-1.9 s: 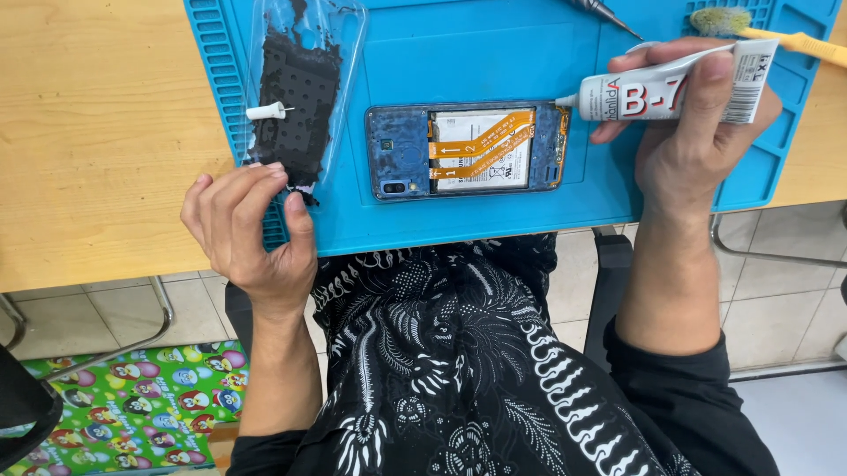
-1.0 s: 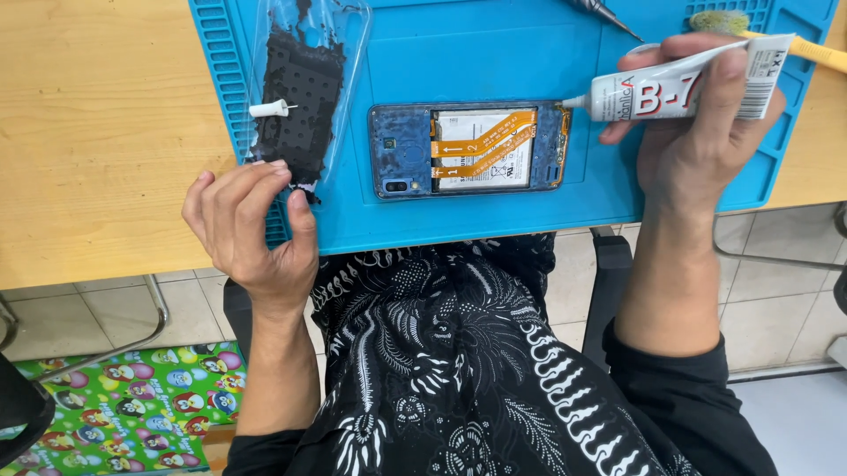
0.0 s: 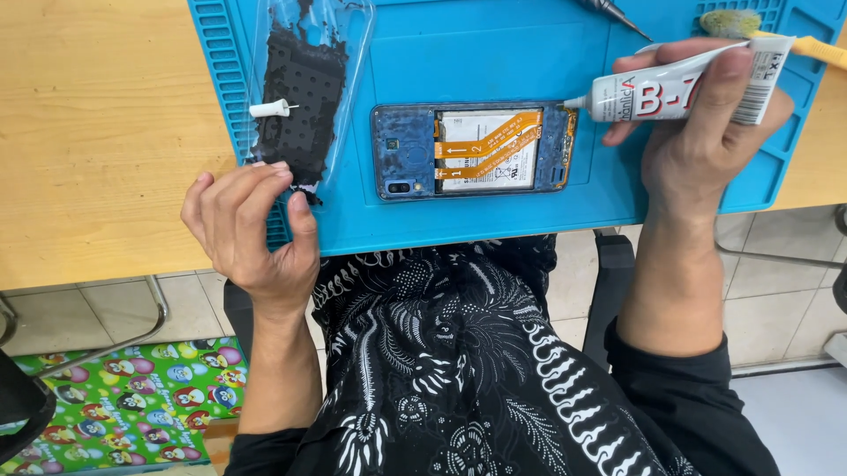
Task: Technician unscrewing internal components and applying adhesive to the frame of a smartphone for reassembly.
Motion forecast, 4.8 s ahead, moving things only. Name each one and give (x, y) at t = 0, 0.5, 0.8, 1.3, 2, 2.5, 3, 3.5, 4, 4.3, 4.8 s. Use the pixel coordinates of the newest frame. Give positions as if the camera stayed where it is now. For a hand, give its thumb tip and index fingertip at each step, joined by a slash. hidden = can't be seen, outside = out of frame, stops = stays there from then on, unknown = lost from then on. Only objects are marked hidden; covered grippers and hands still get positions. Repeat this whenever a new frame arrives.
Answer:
white B-7000 glue tube: (684, 87) (680, 88) (689, 87) (696, 86) (681, 91) (684, 101) (678, 112) (666, 124) (655, 134) (649, 144) (648, 138)
right hand: (736, 58)/(652, 59) (729, 60)/(649, 61) (735, 61)/(659, 62) (743, 56)/(668, 59) (729, 61)/(657, 69) (727, 69)/(662, 77) (723, 77)/(656, 90) (710, 87)/(645, 100) (697, 96)/(631, 113) (690, 103)/(628, 126) (689, 100)/(627, 118)

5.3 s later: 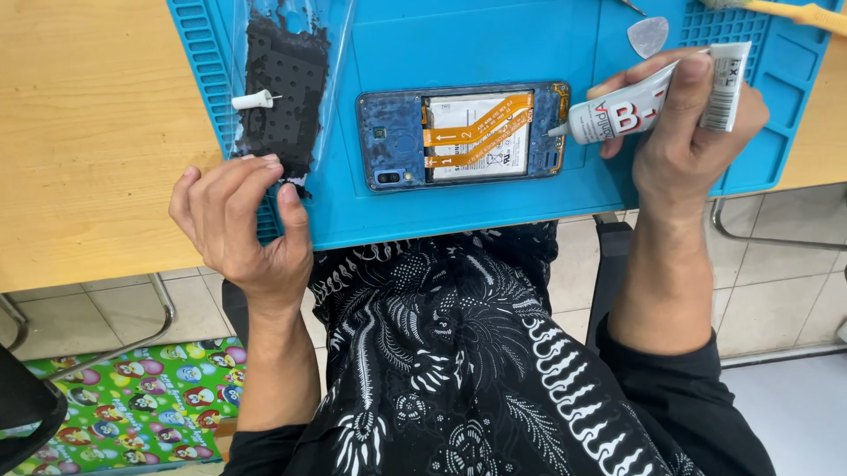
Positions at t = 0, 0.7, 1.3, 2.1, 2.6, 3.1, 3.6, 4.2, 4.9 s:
white B-7000 glue tube: (652, 100) (658, 51) (707, 87) (423, 79) (409, 54) (441, 46) (478, 41) (523, 40) (571, 38)
right hand: (695, 59)/(631, 79) (706, 8)/(635, 36) (780, 52)/(699, 55) (407, 49)/(406, 56) (392, 16)/(404, 37) outside/(434, 21) outside/(477, 12) outside/(531, 3) outside/(572, 8)

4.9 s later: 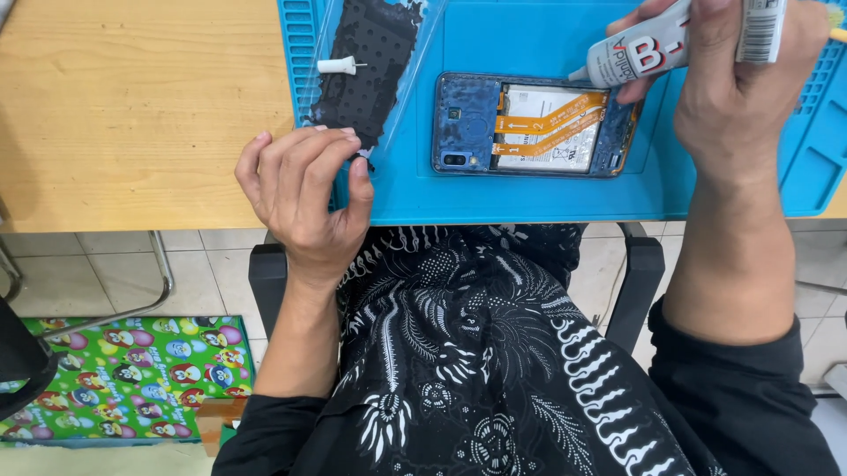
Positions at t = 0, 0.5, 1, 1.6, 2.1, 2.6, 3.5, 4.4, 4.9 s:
white B-7000 glue tube: (675, 37) (707, 42) (739, 47) (585, 247) (485, 245) (501, 243) (547, 247) (588, 250) (610, 250)
left hand: (355, 155)/(355, 147) (356, 155)/(358, 148) (357, 155)/(356, 147) (443, 250)/(447, 232) (464, 272)/(474, 246) (479, 271)/(493, 248) (519, 273)/(538, 250) (556, 274)/(584, 255) (578, 277)/(605, 255)
right hand: outside/(675, 9) outside/(701, 18) (788, 4)/(730, 31) (584, 275)/(594, 221) (469, 255)/(462, 225) (492, 263)/(480, 225) (537, 266)/(530, 226) (576, 262)/(572, 229) (600, 270)/(596, 231)

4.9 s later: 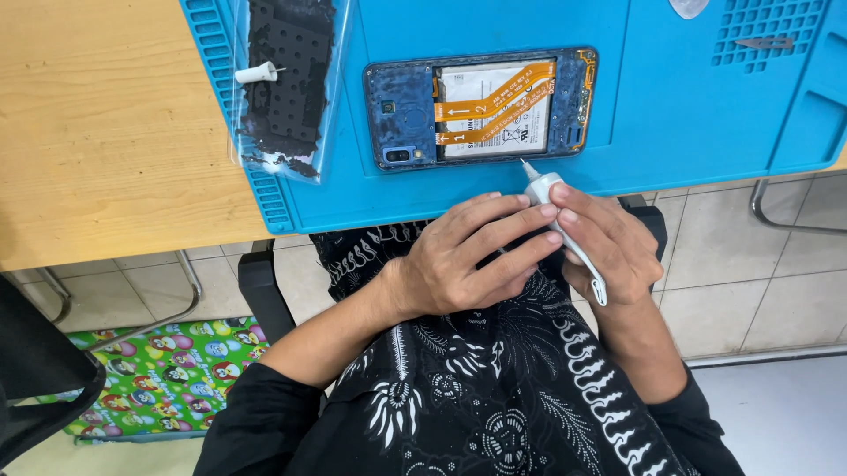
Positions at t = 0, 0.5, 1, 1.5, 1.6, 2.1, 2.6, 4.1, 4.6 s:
white B-7000 glue tube: (569, 234) (591, 233) (609, 231) (614, 229) (610, 226) (601, 207) (599, 222) (404, 106) (408, 70)
left hand: (537, 266)/(561, 241) (555, 262)/(586, 239) (570, 257)/(604, 237) (574, 257)/(608, 235) (572, 254)/(605, 232) (568, 243)/(598, 209) (560, 253)/(593, 224) (191, 172)/(185, 150) (194, 170)/(191, 150)
right hand: (560, 257)/(555, 214) (583, 256)/(577, 211) (601, 254)/(596, 209) (607, 252)/(601, 206) (602, 249)/(598, 204) (593, 229)/(589, 183) (590, 246)/(588, 199) (374, 79)/(385, 100) (379, 32)/(389, 53)

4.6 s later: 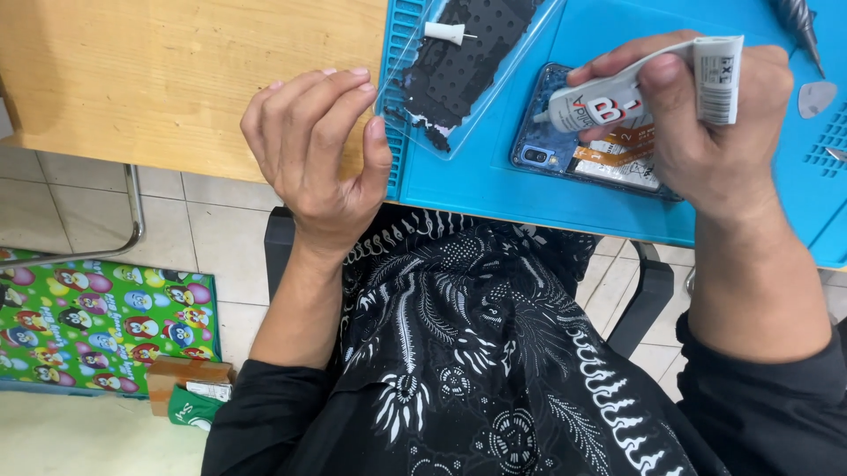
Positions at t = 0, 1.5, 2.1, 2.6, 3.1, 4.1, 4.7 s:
white B-7000 glue tube: (633, 91) (685, 62) (715, 69) (690, 90) (656, 93) (659, 123) (684, 128)
right hand: (649, 51)/(599, 68) (711, 18)/(648, 39) (751, 30)/(682, 50) (722, 45)/(654, 67) (679, 46)/(621, 71) (676, 83)/(628, 100) (712, 87)/(648, 102)

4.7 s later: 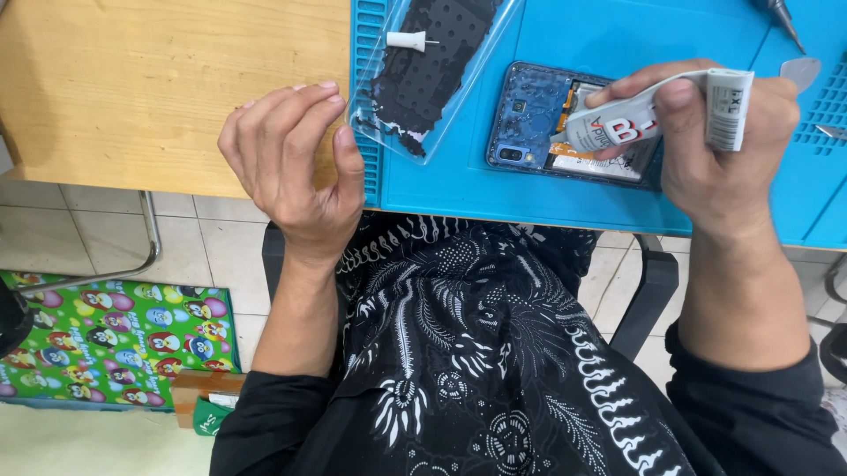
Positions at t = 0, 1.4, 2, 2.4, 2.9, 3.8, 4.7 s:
white B-7000 glue tube: (651, 116) (677, 87) (661, 49) (607, 112) (588, 141) (832, 293) (840, 319)
small white glue cap with pin: (406, 40) (406, 40) (406, 40) (406, 40) (406, 40) (694, 272) (731, 314)
left hand: (342, 123)/(341, 103) (340, 126)/(342, 104) (341, 126)/(342, 105) (340, 125)/(341, 103) (341, 128)/(342, 106) (691, 288)/(708, 261) (727, 336)/(737, 310)
right hand: (671, 73)/(617, 93) (704, 49)/(649, 69) (693, 2)/(628, 21) (627, 79)/(576, 83) (595, 114)/(558, 116) (839, 337)/outside outside/(843, 269)

